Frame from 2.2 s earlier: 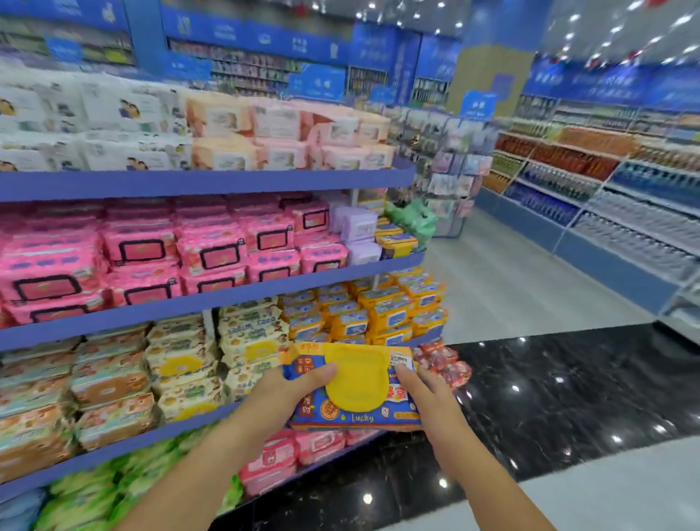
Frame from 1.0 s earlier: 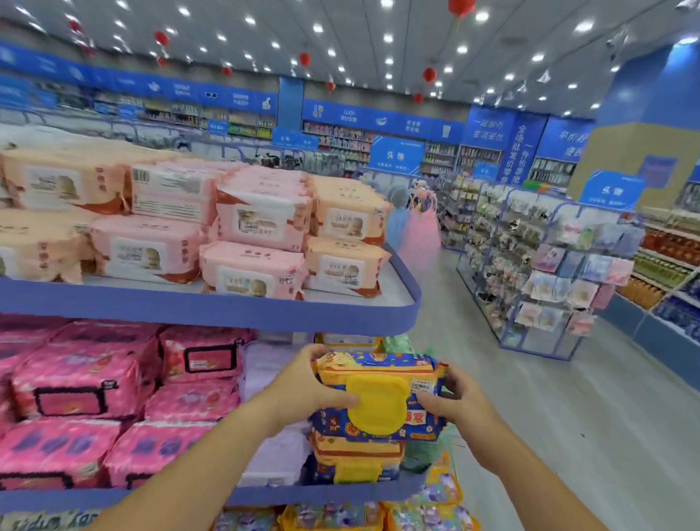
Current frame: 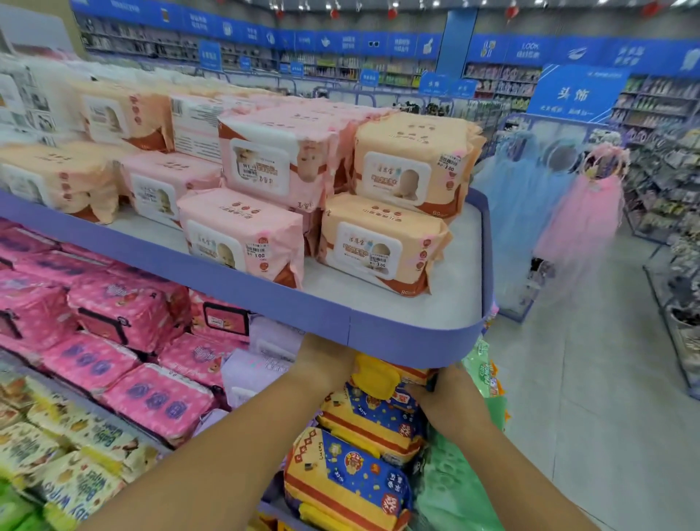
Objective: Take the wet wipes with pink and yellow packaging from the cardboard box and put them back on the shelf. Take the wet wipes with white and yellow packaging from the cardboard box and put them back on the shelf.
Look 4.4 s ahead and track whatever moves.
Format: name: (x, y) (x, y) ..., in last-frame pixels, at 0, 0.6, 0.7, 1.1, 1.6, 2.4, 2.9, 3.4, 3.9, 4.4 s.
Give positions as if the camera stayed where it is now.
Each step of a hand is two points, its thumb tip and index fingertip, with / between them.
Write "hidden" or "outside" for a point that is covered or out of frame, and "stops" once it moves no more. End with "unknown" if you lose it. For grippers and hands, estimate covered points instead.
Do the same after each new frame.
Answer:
blue and orange wipes pack with yellow lid: (388, 374) (368, 374) (368, 374) (368, 374) hidden hidden hidden hidden hidden hidden
left hand: (348, 356)/(344, 368) (300, 376)/(305, 351) (273, 378)/(284, 359) outside outside outside outside outside outside outside
right hand: (407, 385)/(423, 357) (359, 394)/(370, 381) (329, 409)/(347, 390) outside/(60, 481) outside outside outside outside outside outside

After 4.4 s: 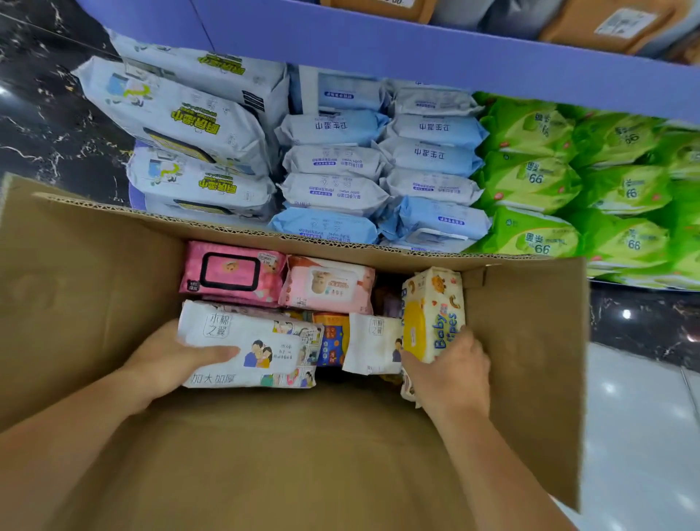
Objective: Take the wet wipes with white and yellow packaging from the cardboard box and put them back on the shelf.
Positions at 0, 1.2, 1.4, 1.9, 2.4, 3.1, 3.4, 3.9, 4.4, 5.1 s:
cream Baby Wipes pack with yellow lid: (433, 328) outside hidden hidden hidden hidden hidden hidden hidden hidden

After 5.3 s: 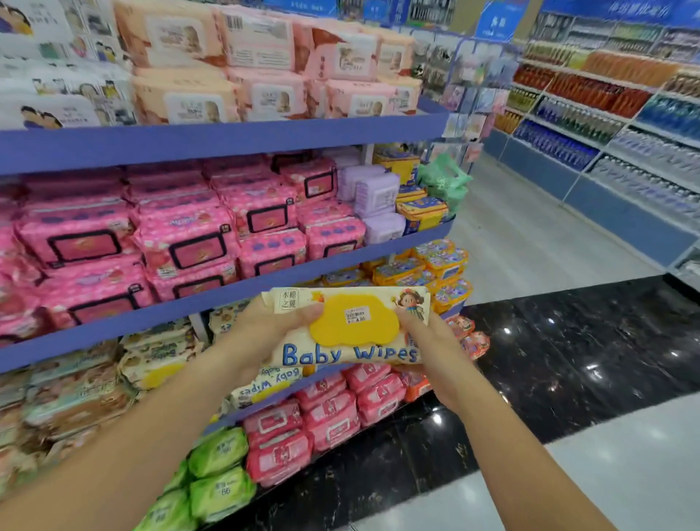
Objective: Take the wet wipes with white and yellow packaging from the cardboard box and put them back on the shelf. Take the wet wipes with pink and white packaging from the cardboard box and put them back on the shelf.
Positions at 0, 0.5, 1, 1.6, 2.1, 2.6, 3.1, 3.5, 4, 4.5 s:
cream Baby Wipes pack with yellow lid: (348, 325) (230, 418) outside (284, 407) (266, 362) stops
left hand: (325, 308)/(316, 306) (189, 429)/(169, 417) outside (261, 412)/(225, 394) (249, 379)/(226, 357) (254, 382)/(225, 372) (232, 452)/(230, 452) outside unknown
right hand: (392, 305)/(391, 303) (268, 386)/(272, 380) outside (309, 390)/(306, 379) (290, 359)/(286, 340) (296, 361)/(296, 357) (290, 407)/(288, 404) outside outside outside

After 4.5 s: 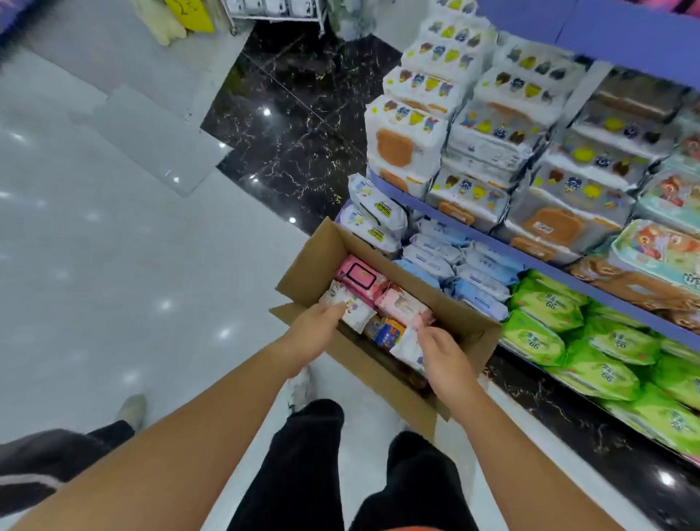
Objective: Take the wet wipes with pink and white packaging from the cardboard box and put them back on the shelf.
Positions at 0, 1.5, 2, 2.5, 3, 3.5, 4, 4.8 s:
hot pink wipes pack with black-rimmed lid: (362, 277) (369, 278) (369, 286) (337, 234) outside hidden hidden hidden
pale pink wipes pack with white lid: (404, 308) (405, 304) (406, 305) (407, 290) (530, 164) hidden hidden hidden
left hand: (345, 298)/(342, 318) (364, 272)/(358, 278) (370, 290)/(364, 284) (329, 244)/(334, 235) outside unknown
right hand: (420, 324)/(417, 325) (406, 306)/(411, 311) (407, 305)/(418, 305) (414, 300)/(431, 292) (558, 200)/(654, 184) unknown

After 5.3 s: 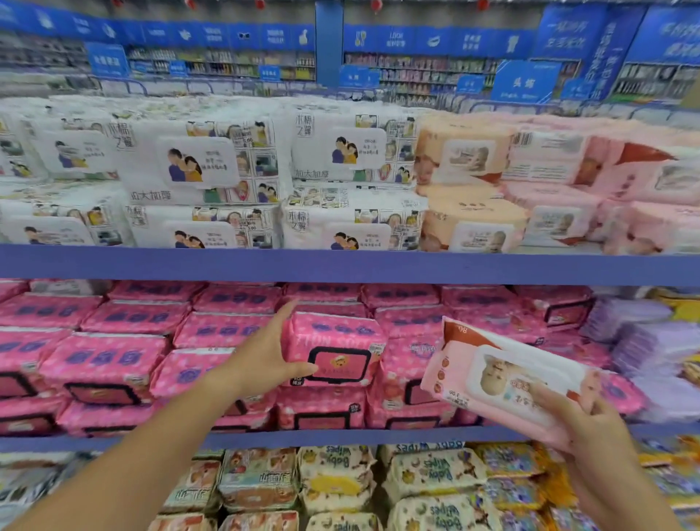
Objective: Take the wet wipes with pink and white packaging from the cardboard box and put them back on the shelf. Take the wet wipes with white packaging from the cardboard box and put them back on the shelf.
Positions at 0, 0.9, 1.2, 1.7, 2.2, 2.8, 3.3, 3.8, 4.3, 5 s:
hot pink wipes pack with black-rimmed lid: (334, 350) hidden hidden hidden hidden hidden hidden (324, 368) (324, 368) hidden
pale pink wipes pack with white lid: (510, 385) (458, 312) (464, 269) (587, 270) (606, 157) (574, 161) (572, 160) (572, 160) hidden hidden
left hand: (319, 370)/(303, 306) (468, 318)/(453, 290) (500, 289)/(480, 252) (589, 248)/(555, 259) (598, 158)/(568, 111) (545, 159)/(539, 130) (572, 189)/(520, 166) (419, 384)/(407, 347) outside outside
right hand: (527, 393)/(528, 376) (512, 256)/(518, 226) (512, 331)/(516, 300) (667, 279)/(634, 279) (649, 159)/(645, 149) (612, 152)/(610, 170) (610, 190)/(605, 181) (570, 383)/(546, 349) outside outside

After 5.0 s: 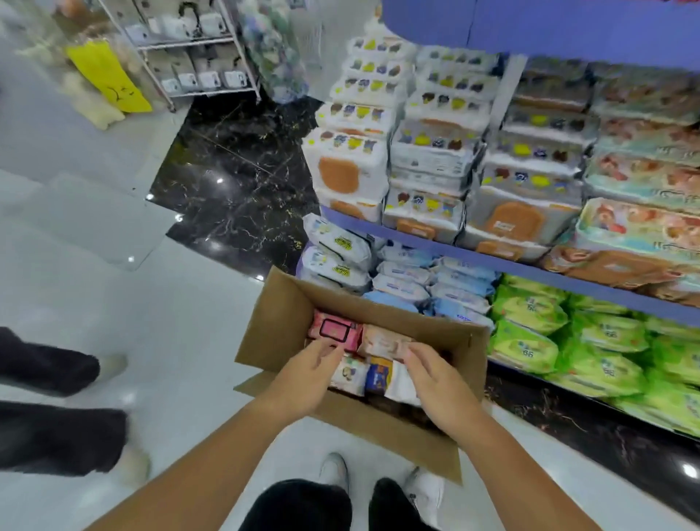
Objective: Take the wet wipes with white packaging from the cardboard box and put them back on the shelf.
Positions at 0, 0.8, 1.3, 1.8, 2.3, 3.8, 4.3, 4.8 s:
small white wipes pack with family picture: (349, 376) (340, 374) (338, 367) (318, 339) (199, 112) hidden hidden hidden
small white wipes pack with family picture: (402, 384) (412, 390) (414, 392) (405, 349) (466, 196) outside outside outside
left hand: (341, 346)/(338, 337) (339, 372)/(340, 356) (339, 366)/(330, 351) (311, 336)/(299, 325) (151, 107)/(173, 104) unknown
right hand: (406, 349)/(400, 344) (397, 397)/(410, 371) (397, 394)/(405, 371) (408, 327)/(413, 316) outside/(533, 24) unknown

